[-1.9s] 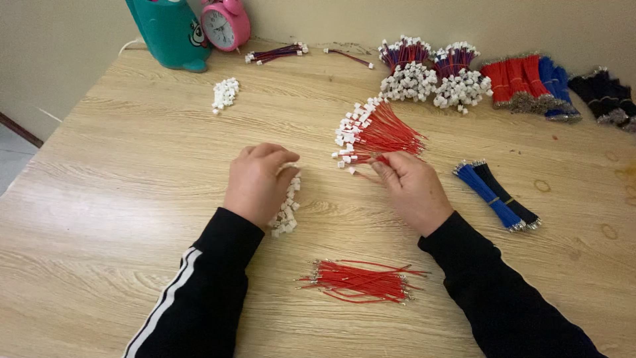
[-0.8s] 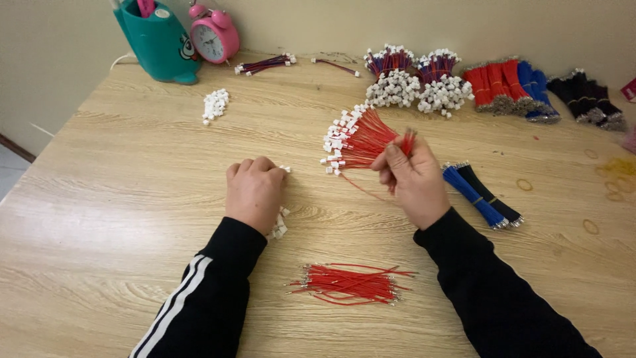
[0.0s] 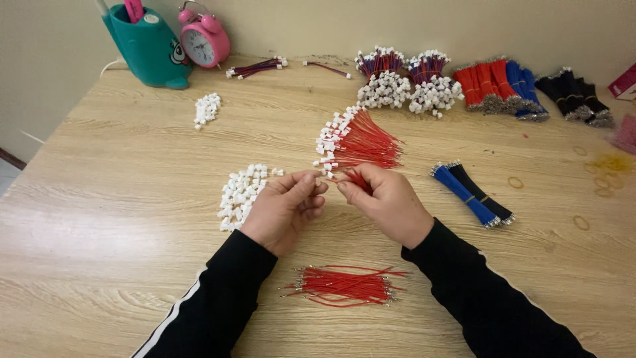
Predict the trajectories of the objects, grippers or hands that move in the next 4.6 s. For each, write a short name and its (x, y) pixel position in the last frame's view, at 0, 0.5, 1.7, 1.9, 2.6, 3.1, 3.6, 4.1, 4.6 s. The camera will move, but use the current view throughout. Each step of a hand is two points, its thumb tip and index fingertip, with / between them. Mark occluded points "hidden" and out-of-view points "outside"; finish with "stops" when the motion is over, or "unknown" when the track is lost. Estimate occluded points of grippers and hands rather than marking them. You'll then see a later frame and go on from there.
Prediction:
small bunch of red wires: (358, 181) (356, 180) (350, 184) (361, 166) (366, 163) (357, 171) (348, 179) (348, 179) (358, 179)
white plastic connector: (319, 181) (322, 184) (331, 185) (333, 172) hidden hidden hidden hidden hidden
white plastic connector: (277, 172) (277, 172) (277, 172) (277, 172) hidden hidden (332, 186) stops
left hand: (312, 177)/(319, 176) (314, 179)/(324, 180) (327, 183)/(328, 184) (274, 165)/(277, 155) (317, 186)/(315, 172) (344, 206)/(340, 196) (332, 189)/(334, 179) (328, 183)/(331, 183) (328, 184)/(333, 182)
right hand: (342, 185)/(341, 186) (342, 189)/(339, 185) (338, 184)/(337, 186) (354, 172)/(353, 176) (356, 168)/(348, 166) (410, 130)/(390, 122) (339, 188)/(338, 192) (340, 185)/(338, 187) (339, 187)/(339, 180)

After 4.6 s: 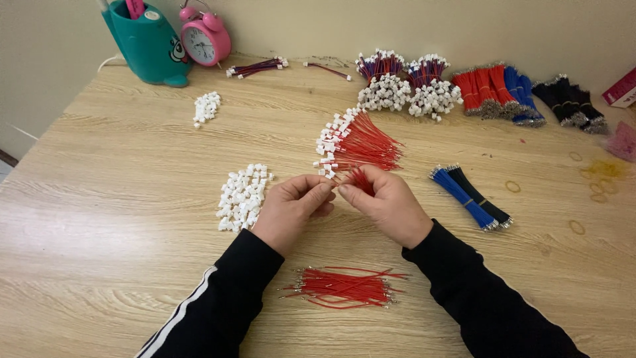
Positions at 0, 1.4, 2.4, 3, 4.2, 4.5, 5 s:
left hand: (328, 185)/(333, 183) (323, 186)/(331, 178) (273, 177)/(272, 174) (337, 192)/(338, 185) (323, 189)/(330, 179) (325, 189)/(330, 178) (332, 194)/(336, 181)
right hand: (340, 188)/(340, 182) (343, 191)/(345, 190) (353, 172)/(345, 171) (343, 190)/(343, 195) (349, 191)/(346, 194) (346, 193)/(347, 198) (345, 194)/(349, 200)

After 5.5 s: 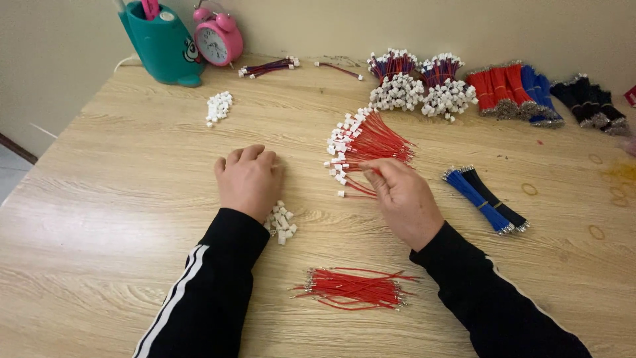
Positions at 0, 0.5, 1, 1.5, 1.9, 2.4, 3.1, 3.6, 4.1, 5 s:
small bunch of red wires: (367, 168) (361, 178) (360, 186) (370, 183) (369, 182) (361, 186) (370, 181) (366, 186) (369, 187) (363, 191)
left hand: (278, 166)/(273, 158) (326, 185)/(326, 175) (343, 191)/(347, 186) (337, 190)/(342, 181) (331, 188)/(340, 177) (336, 186)/(342, 179) (333, 183)/(337, 177) (333, 186)/(339, 177) (333, 189)/(340, 178) (343, 190)/(345, 180)
right hand: (369, 169)/(361, 167) (355, 185)/(354, 185) (350, 191)/(347, 193) (354, 189)/(352, 187) (354, 186)/(353, 188) (349, 192)/(346, 194) (354, 185)/(353, 184) (355, 192)/(354, 192) stops

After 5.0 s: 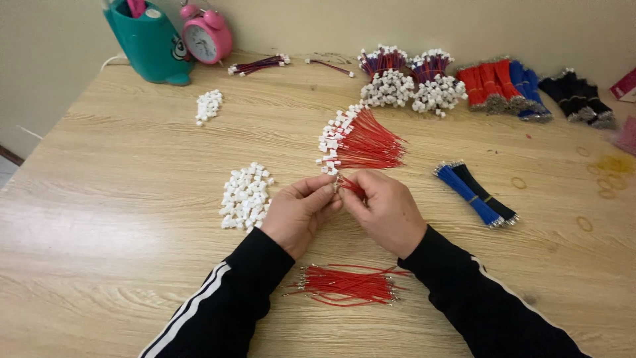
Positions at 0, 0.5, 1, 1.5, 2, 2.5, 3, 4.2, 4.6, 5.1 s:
small bunch of red wires: (353, 188) (360, 164) (349, 177) (349, 186) (357, 179) (356, 180) (354, 185) (347, 180) (348, 181) (354, 175)
left hand: (333, 187)/(335, 178) (272, 183)/(269, 171) (317, 182)/(319, 171) (334, 187)/(335, 185) (325, 184)/(332, 178) (325, 184)/(332, 178) (334, 187)/(339, 180) (340, 190)/(339, 182) (338, 186)/(337, 184) (331, 179)/(333, 174)
right hand: (344, 190)/(346, 192) (361, 168)/(354, 172) (343, 182)/(343, 190) (342, 193)/(343, 200) (344, 187)/(344, 186) (346, 192)/(344, 189) (346, 191)/(347, 193) (341, 183)/(341, 188) (339, 189)/(338, 188) (345, 181)/(343, 182)

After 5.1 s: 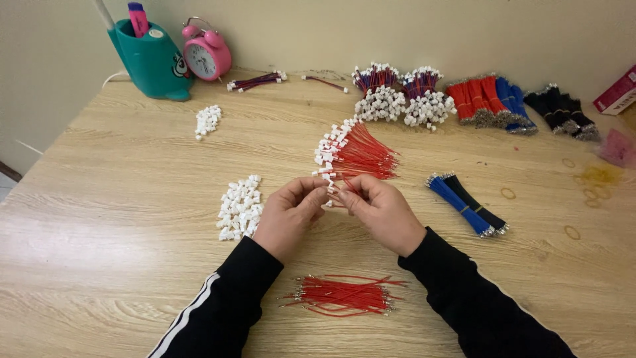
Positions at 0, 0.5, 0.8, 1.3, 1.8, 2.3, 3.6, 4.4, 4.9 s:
left hand: (326, 190)/(328, 186) (321, 190)/(328, 186) (318, 190)/(326, 183) (316, 188)/(326, 187) (317, 187)/(324, 193) (320, 189)/(326, 195) (296, 180)/(301, 170) (332, 195)/(331, 193) (321, 192)/(325, 182)

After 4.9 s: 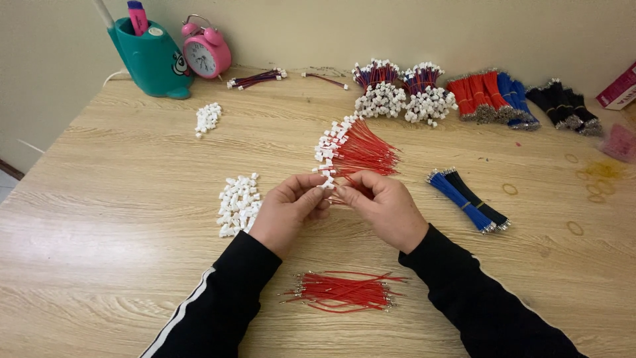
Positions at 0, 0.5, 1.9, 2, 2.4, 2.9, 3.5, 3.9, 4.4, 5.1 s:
small bunch of red wires: (353, 183) (354, 184) (344, 190) (343, 190) (342, 192) (341, 192) (350, 177) (346, 183) (339, 188) (349, 183)
left hand: (321, 190)/(325, 180) (321, 191)/(325, 179) (328, 195)/(329, 184) (327, 195)/(329, 184) (328, 196)/(329, 185) (333, 198)/(332, 188) (268, 172)/(257, 158) (259, 173)/(257, 172) (330, 191)/(329, 188) (317, 190)/(320, 180)
right hand: (339, 189)/(337, 187) (340, 191)/(338, 189) (339, 198)/(342, 196) (339, 200)/(344, 198) (339, 200)/(345, 199) (337, 201)/(340, 199) (352, 181)/(349, 185) (349, 186)/(346, 187) (342, 191)/(339, 194) (342, 193)/(339, 189)

